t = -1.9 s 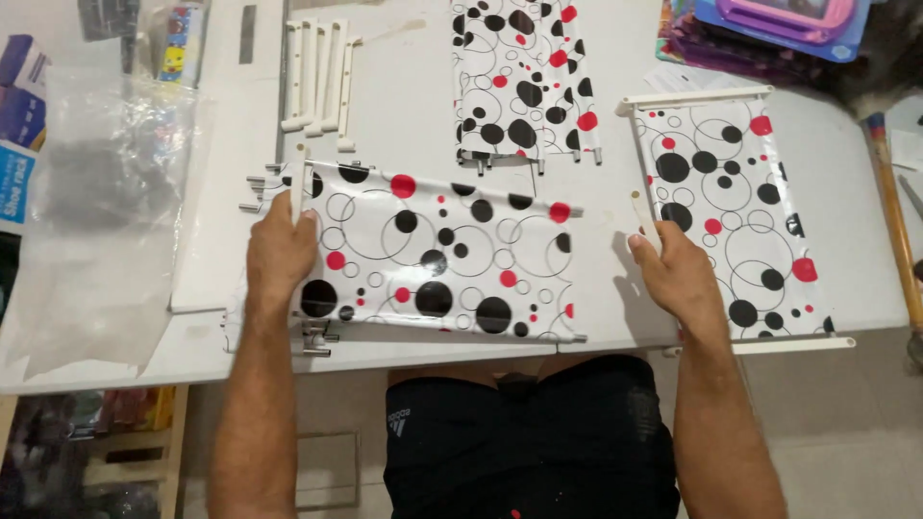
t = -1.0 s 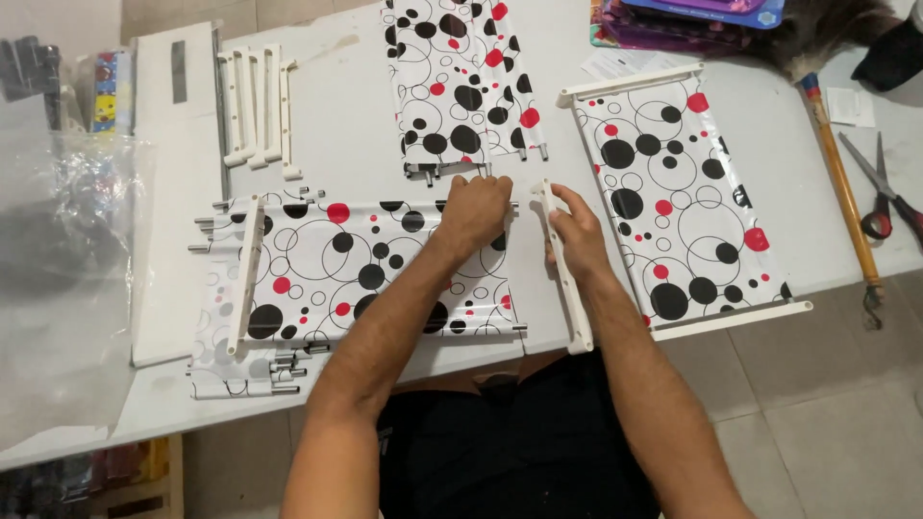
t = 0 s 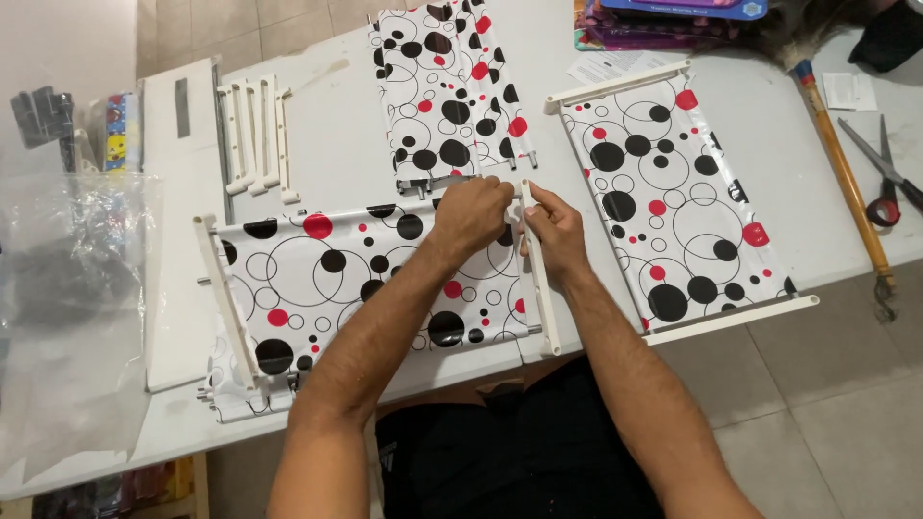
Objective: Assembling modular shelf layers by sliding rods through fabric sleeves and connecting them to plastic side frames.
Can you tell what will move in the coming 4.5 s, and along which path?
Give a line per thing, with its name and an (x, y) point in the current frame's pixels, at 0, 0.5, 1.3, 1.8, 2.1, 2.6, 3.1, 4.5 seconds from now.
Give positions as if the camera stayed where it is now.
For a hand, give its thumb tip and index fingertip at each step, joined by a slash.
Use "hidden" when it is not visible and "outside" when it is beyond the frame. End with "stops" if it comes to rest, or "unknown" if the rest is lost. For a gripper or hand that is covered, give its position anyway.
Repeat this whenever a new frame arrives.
polka-dot fabric shelf panel with rods: (372, 285) (357, 277) (385, 278) (398, 271) (396, 274) (389, 274) (386, 274) (397, 268)
white plastic side frame: (539, 268) (549, 269) (546, 262) (543, 248) (539, 253) (536, 253) (534, 253) (540, 238)
left hand: (499, 195)/(502, 207) (508, 190)/(507, 203) (508, 193)/(508, 202) (537, 311)/(533, 312) (531, 315)/(529, 313) (523, 322)/(529, 316) (533, 316)/(532, 316) (266, 341)/(250, 330)
right hand: (528, 212)/(524, 185) (533, 211)/(533, 184) (524, 221)/(531, 184) (523, 215)/(538, 192) (558, 297)/(567, 276) (557, 341)/(566, 313) (552, 339)/(556, 295) (546, 302)/(545, 281)

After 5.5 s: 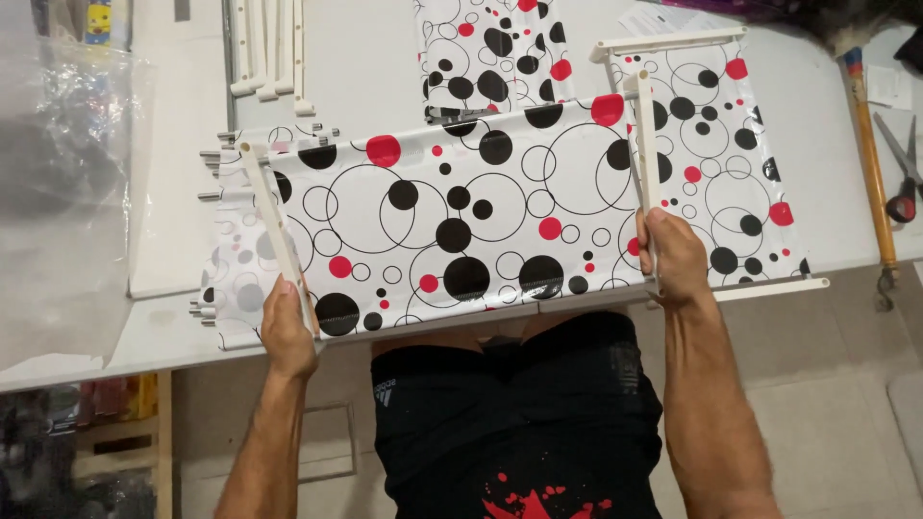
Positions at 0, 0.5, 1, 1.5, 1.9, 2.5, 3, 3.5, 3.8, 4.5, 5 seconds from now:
polka-dot fabric shelf panel with rods: (459, 216) (462, 195) (497, 225) (506, 286) (512, 291) (516, 296) (521, 296) (530, 320) (540, 322) (516, 255) (516, 278)
white plastic side frame: (649, 173) (700, 140) (703, 219) (705, 242) (698, 254) (694, 252) (692, 235) (741, 258) (730, 259) (749, 226) (804, 243)
left hand: (280, 292)/(307, 299) (148, 241)/(221, 217) (138, 212)/(269, 204) (196, 423)/(297, 372) (222, 393)/(304, 359) (284, 378)/(335, 354) (249, 331)/(324, 304) (289, 284)/(356, 278) (287, 310)/(377, 305) (300, 326)/(316, 350) (290, 368)/(262, 371)
right hand: (659, 209)/(640, 249) (667, 178)/(672, 163) (777, 152)/(700, 150) (788, 256)/(767, 243) (886, 269)/(736, 250) (799, 276)/(721, 279) (837, 214)/(758, 207) (764, 224)/(646, 229) (751, 222)/(688, 259) (747, 224)/(711, 183) (762, 285)/(780, 295)

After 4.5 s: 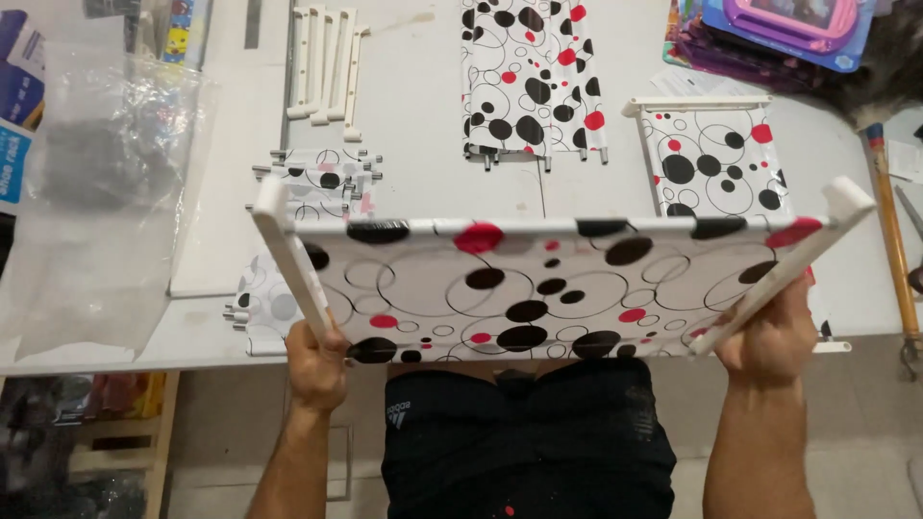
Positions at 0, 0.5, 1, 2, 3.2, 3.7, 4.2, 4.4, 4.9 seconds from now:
polka-dot fabric shelf panel with rods: (537, 288) (533, 311) (535, 322) (742, 202) stops
white plastic side frame: (776, 280) (825, 301) (794, 303) (789, 332) (775, 329) stops
polka-dot fabric shelf panel with rods: (505, 75) (505, 75) (505, 75) (505, 75) (509, 85) (517, 48) (446, 49) (450, 80) (471, 226)
left hand: (335, 337)/(344, 363) (313, 379)/(287, 379) (342, 360)/(348, 364) (617, 413)/(654, 403) (540, 255)/(535, 228) (478, 155)/(466, 136) (441, 147)/(425, 123) (455, 186)/(455, 177) (536, 303)/(539, 306)
right hand: (772, 277)/(737, 236) (781, 339)/(799, 351) (733, 361)/(728, 374) (765, 340)/(750, 348) (544, 160)/(558, 160) (561, 148)/(554, 147) (552, 152)/(546, 145) (570, 141)/(567, 138) (604, 166)/(601, 160)

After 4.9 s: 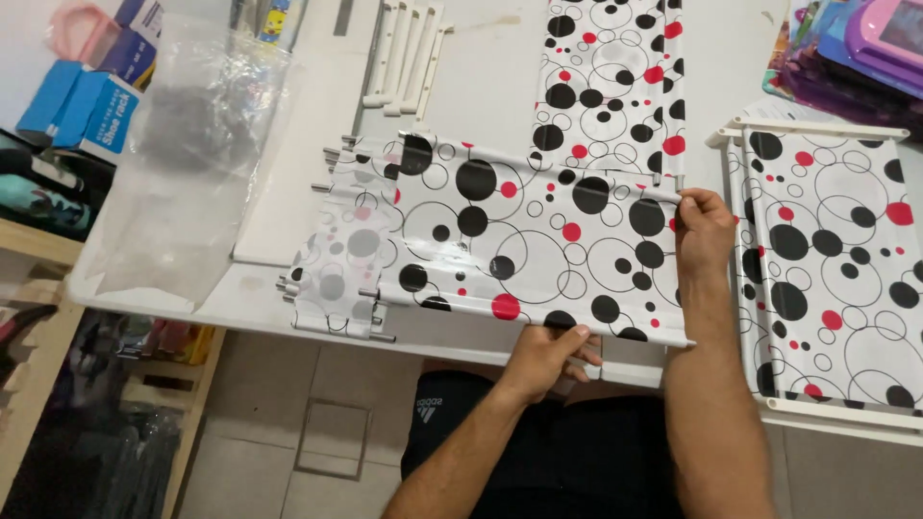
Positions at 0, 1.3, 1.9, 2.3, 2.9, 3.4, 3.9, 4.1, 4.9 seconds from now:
polka-dot fabric shelf panel with rods: (534, 242) (534, 268) (534, 268) (534, 268) (535, 257) (537, 245) (534, 241) (538, 239) (527, 240)
white plastic side frame: (431, 69) (469, 86) (595, 315) (660, 335) (700, 261) (698, 263) (694, 279) (699, 282) (693, 290)
left hand: (584, 331)/(587, 334) (436, 134)/(433, 128) (504, 299)/(521, 292) (590, 267)/(607, 234) (601, 199)/(609, 201) (634, 188)/(637, 193) (631, 190)/(634, 198) (633, 190)/(635, 198) (617, 203)/(624, 212)
right hand: (683, 199)/(680, 192) (648, 304)/(668, 288) (666, 321)/(629, 305) (653, 332)/(631, 306) (708, 241)/(688, 244) (708, 239)/(693, 217) (686, 253)/(695, 207) (686, 253)/(696, 206) (673, 249)/(690, 206)

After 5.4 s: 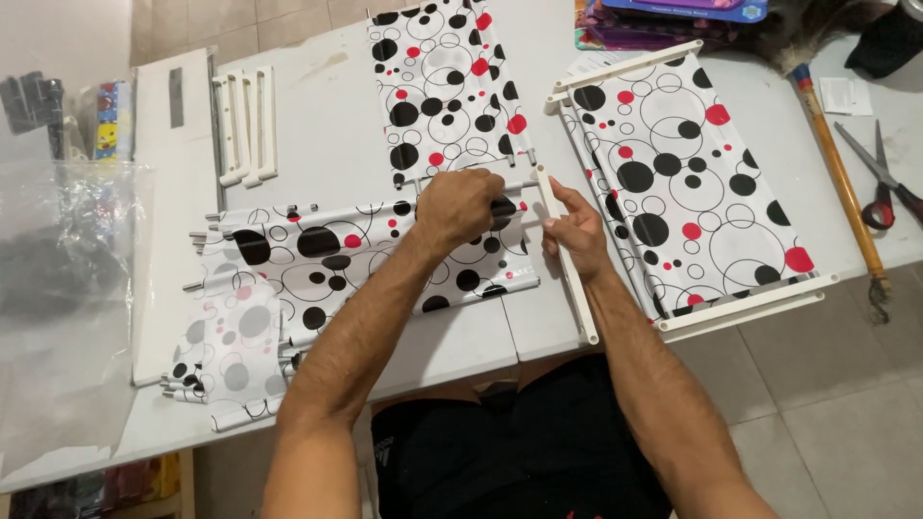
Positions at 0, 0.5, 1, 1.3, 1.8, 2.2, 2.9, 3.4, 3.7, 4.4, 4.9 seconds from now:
polka-dot fabric shelf panel with rods: (392, 267) (396, 266) (416, 262) (406, 267) (405, 268) (402, 270) (415, 279) (410, 274) stops
white plastic side frame: (567, 257) (568, 252) (559, 241) (559, 253) (561, 242) (558, 224) (568, 229) (566, 228) (561, 225) (546, 221) (547, 220)
left hand: (484, 200)/(491, 205) (490, 197)/(494, 205) (517, 306)/(520, 294) (509, 296)/(507, 296) (516, 305)/(516, 301) (537, 291)/(539, 289) (538, 305)/(538, 303) (529, 304)/(529, 302) (524, 299)/(525, 295) (530, 293)/(526, 290) (528, 289)/(532, 287)
right hand: (547, 223)/(550, 178) (548, 218)/(552, 176) (541, 221)/(549, 177) (541, 234)/(559, 197) (564, 331)/(571, 275) (569, 310)/(580, 266) (567, 294)/(583, 255) (571, 288)/(585, 247) (577, 307)/(580, 251) (571, 294)/(570, 254) (588, 284)/(578, 258)

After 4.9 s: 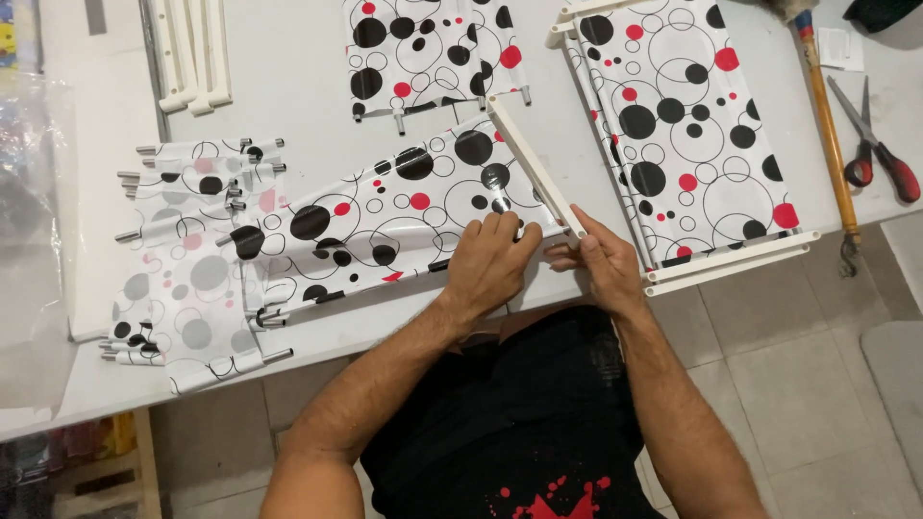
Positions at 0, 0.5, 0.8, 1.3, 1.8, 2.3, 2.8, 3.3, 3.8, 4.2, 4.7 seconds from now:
polka-dot fabric shelf panel with rods: (389, 219) (391, 214) (372, 217) (415, 193) (410, 90) (445, 61) (460, 59) (457, 189) (438, 209) stops
white plastic side frame: (538, 167) (539, 170) (536, 168) (562, 150) (541, 208) (458, 206) (459, 212) (298, 271) (297, 241) stops
white plastic side frame: (218, 46) (218, 46) (218, 46) (218, 46) (218, 46) (218, 46) (218, 46) (218, 46) (218, 46) (225, 48) (396, 144)
left hand: (522, 239)/(525, 237) (533, 238)/(531, 235) (546, 239)/(535, 241) (573, 268)/(573, 259) (389, 191)/(379, 156) (358, 178)/(366, 173) (374, 174)/(386, 186) (363, 124)/(369, 139) (274, 106)/(236, 74) (251, 103)/(240, 111) (313, 71)/(294, 97)
right hand: (583, 235)/(572, 208) (563, 252)/(560, 196) (555, 270)/(558, 199) (593, 225)/(587, 192) (531, 256)/(546, 198) (535, 190)/(572, 129) (527, 168)/(533, 163) (465, 312)/(456, 285) (525, 264)/(526, 270) (518, 267)/(522, 274) (582, 230)/(537, 224)

